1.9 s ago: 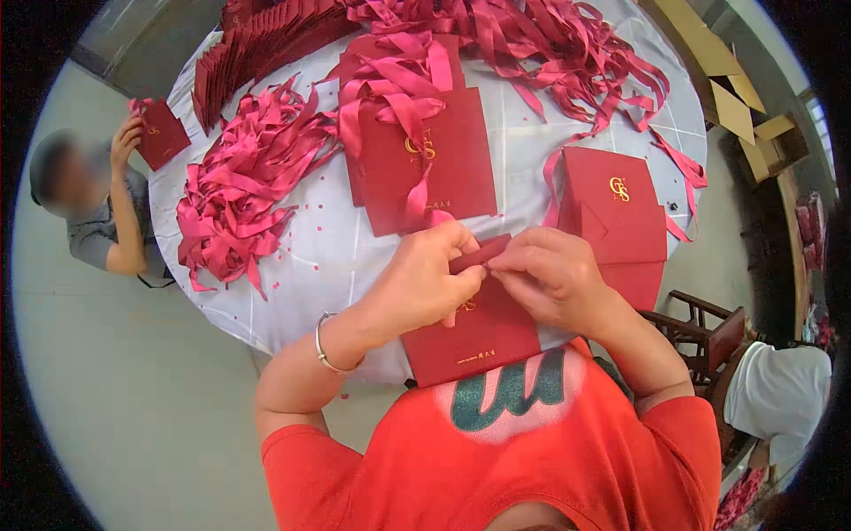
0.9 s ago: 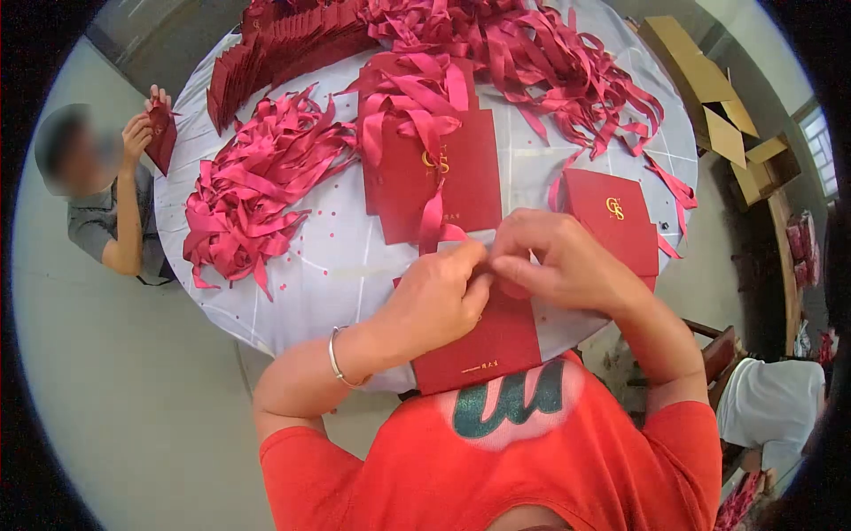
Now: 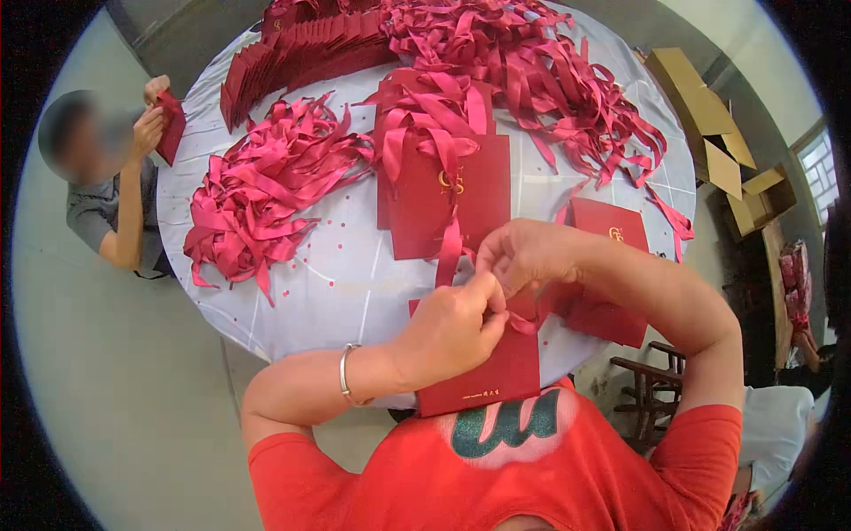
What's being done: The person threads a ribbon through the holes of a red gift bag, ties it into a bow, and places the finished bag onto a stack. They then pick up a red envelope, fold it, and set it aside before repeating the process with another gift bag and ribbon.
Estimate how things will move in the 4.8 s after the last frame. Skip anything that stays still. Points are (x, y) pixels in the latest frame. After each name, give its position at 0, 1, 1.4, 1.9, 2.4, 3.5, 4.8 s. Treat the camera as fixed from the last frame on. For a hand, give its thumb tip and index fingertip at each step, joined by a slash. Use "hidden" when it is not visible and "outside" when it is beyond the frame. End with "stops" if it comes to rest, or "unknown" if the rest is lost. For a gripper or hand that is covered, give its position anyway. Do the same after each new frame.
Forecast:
red gift bag with gold logo: (479, 358) (482, 361) (495, 358) (491, 356) (488, 364) (483, 342) (498, 331)
pink satin ribbon: (521, 321) (514, 293) (513, 268) (508, 257) (507, 264) (562, 273) (501, 240)
left hand: (503, 315)/(493, 301) (506, 320)/(502, 303) (507, 315)/(503, 297) (506, 314)/(502, 299) (509, 315)/(507, 305) (491, 285)/(482, 278) (451, 300)/(463, 296)
right hand: (494, 308)/(482, 289) (485, 269)/(489, 236) (497, 255)/(499, 239) (499, 214)/(493, 227) (492, 206)/(487, 222) (634, 307)/(626, 241) (520, 268)/(516, 266)

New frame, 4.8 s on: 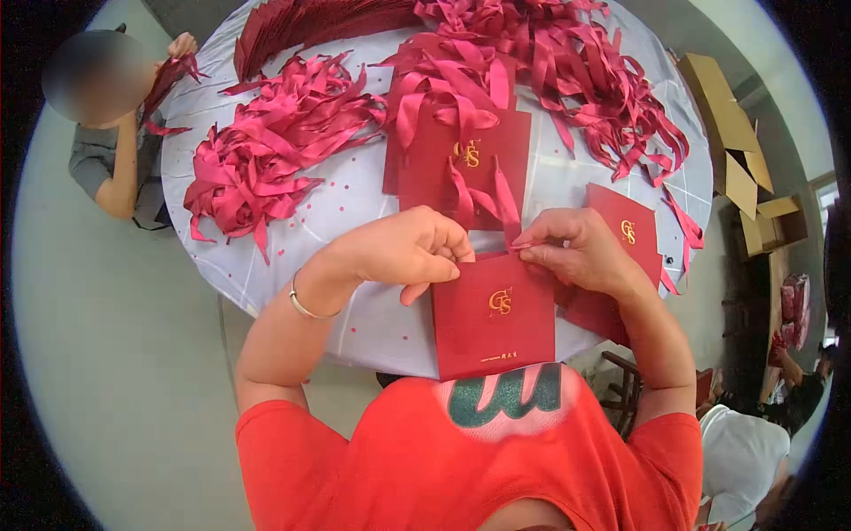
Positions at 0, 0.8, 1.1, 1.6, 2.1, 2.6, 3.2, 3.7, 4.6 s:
red gift bag with gold logo: (495, 313) (495, 312) (495, 314) (495, 316) (497, 323) (498, 323) (501, 325) (501, 317) (498, 182)
pink satin ribbon: (509, 219) (513, 217) (510, 216) (510, 219) (504, 298) (520, 316) (514, 320) (510, 275) (447, 109)
left hand: (450, 275)/(462, 272) (471, 268)/(460, 271) (462, 264)/(465, 267) (463, 264)/(467, 264) (461, 278)/(466, 278) (469, 290)/(467, 273) (468, 298)/(463, 280) (468, 286)/(461, 274) (350, 134)/(368, 97)
right hand: (525, 251)/(521, 249) (519, 285)/(511, 258) (508, 273)/(498, 256) (487, 285)/(489, 274) (483, 264)/(491, 263) (476, 276)/(456, 264) (477, 273)/(462, 245) (521, 168)/(541, 156) (603, 182)/(619, 166)

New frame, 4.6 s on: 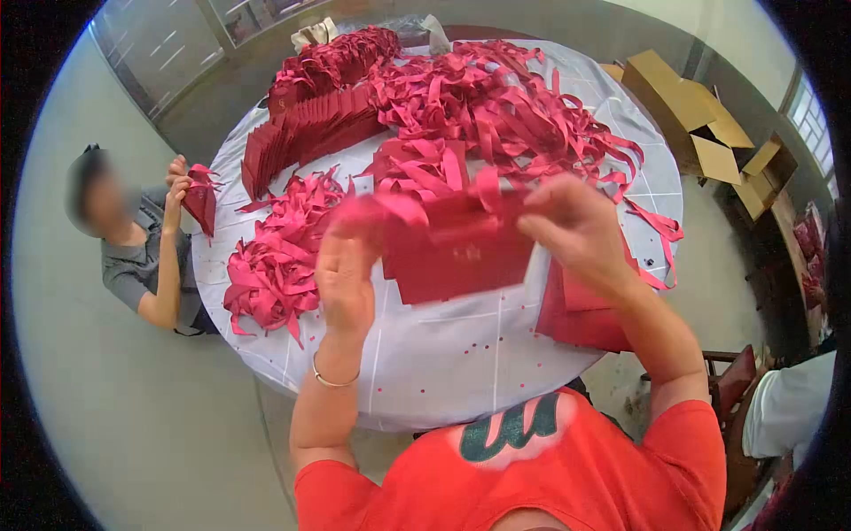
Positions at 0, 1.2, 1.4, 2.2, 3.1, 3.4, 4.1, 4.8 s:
red gift bag with gold logo: (459, 248) (435, 253) stops
red gift bag with folded bottom: (582, 299) (613, 243) (578, 277) (527, 319) (513, 337) (502, 343) (507, 335) (519, 327)
left hand: (344, 238)/(350, 211) (424, 253)/(360, 209) (452, 273)/(416, 222) (518, 273)/(508, 260) (517, 281)/(498, 275) (512, 282)/(494, 271) (509, 283)/(494, 270) (509, 289)/(496, 271)
right hand: (523, 221)/(531, 205) (593, 312)/(624, 237) (561, 362)/(583, 289) (526, 385)/(510, 338) (507, 392)/(496, 347) (500, 393)/(491, 346) unknown

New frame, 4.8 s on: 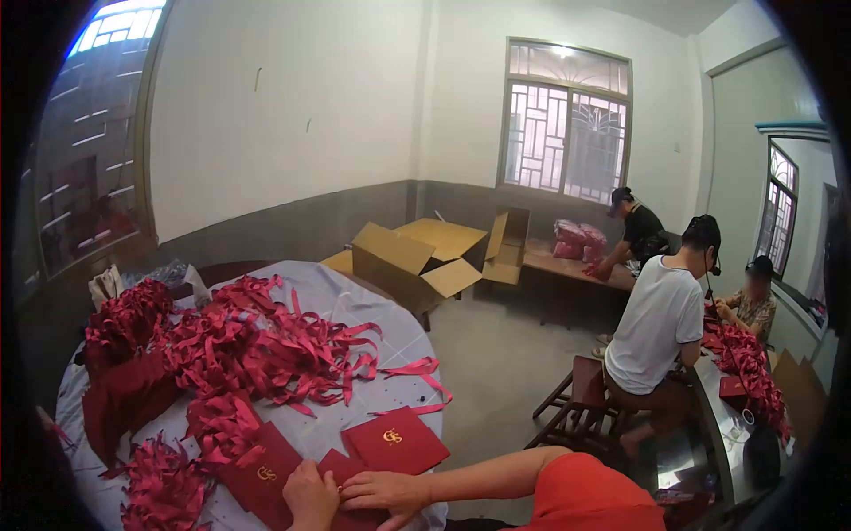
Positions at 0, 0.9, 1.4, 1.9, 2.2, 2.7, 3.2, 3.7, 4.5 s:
red gift bag with folded bottom: (350, 491) (349, 490) (346, 490) (351, 499) (352, 503) (356, 508) (373, 515) stops
pink satin ribbon: (424, 409) (424, 409) (424, 409) (381, 411) (380, 394) (390, 424) (392, 423) (383, 423) (380, 426)
left hand: (330, 475)/(314, 469) (329, 473)/(314, 466) (328, 470)/(313, 463) (329, 472)/(316, 471) (330, 474)/(318, 471) (334, 485)/(325, 471) (352, 498)/(357, 490) (355, 504)/(363, 496) (358, 498)/(364, 491)
right hand: outside/(347, 508) (378, 529)/(345, 501) (366, 510)/(350, 491) (378, 410)/(377, 405) (367, 405)/(367, 402) (374, 490)/(373, 481) (380, 488)/(381, 478) (373, 486)/(371, 478) (367, 484)/(370, 478)

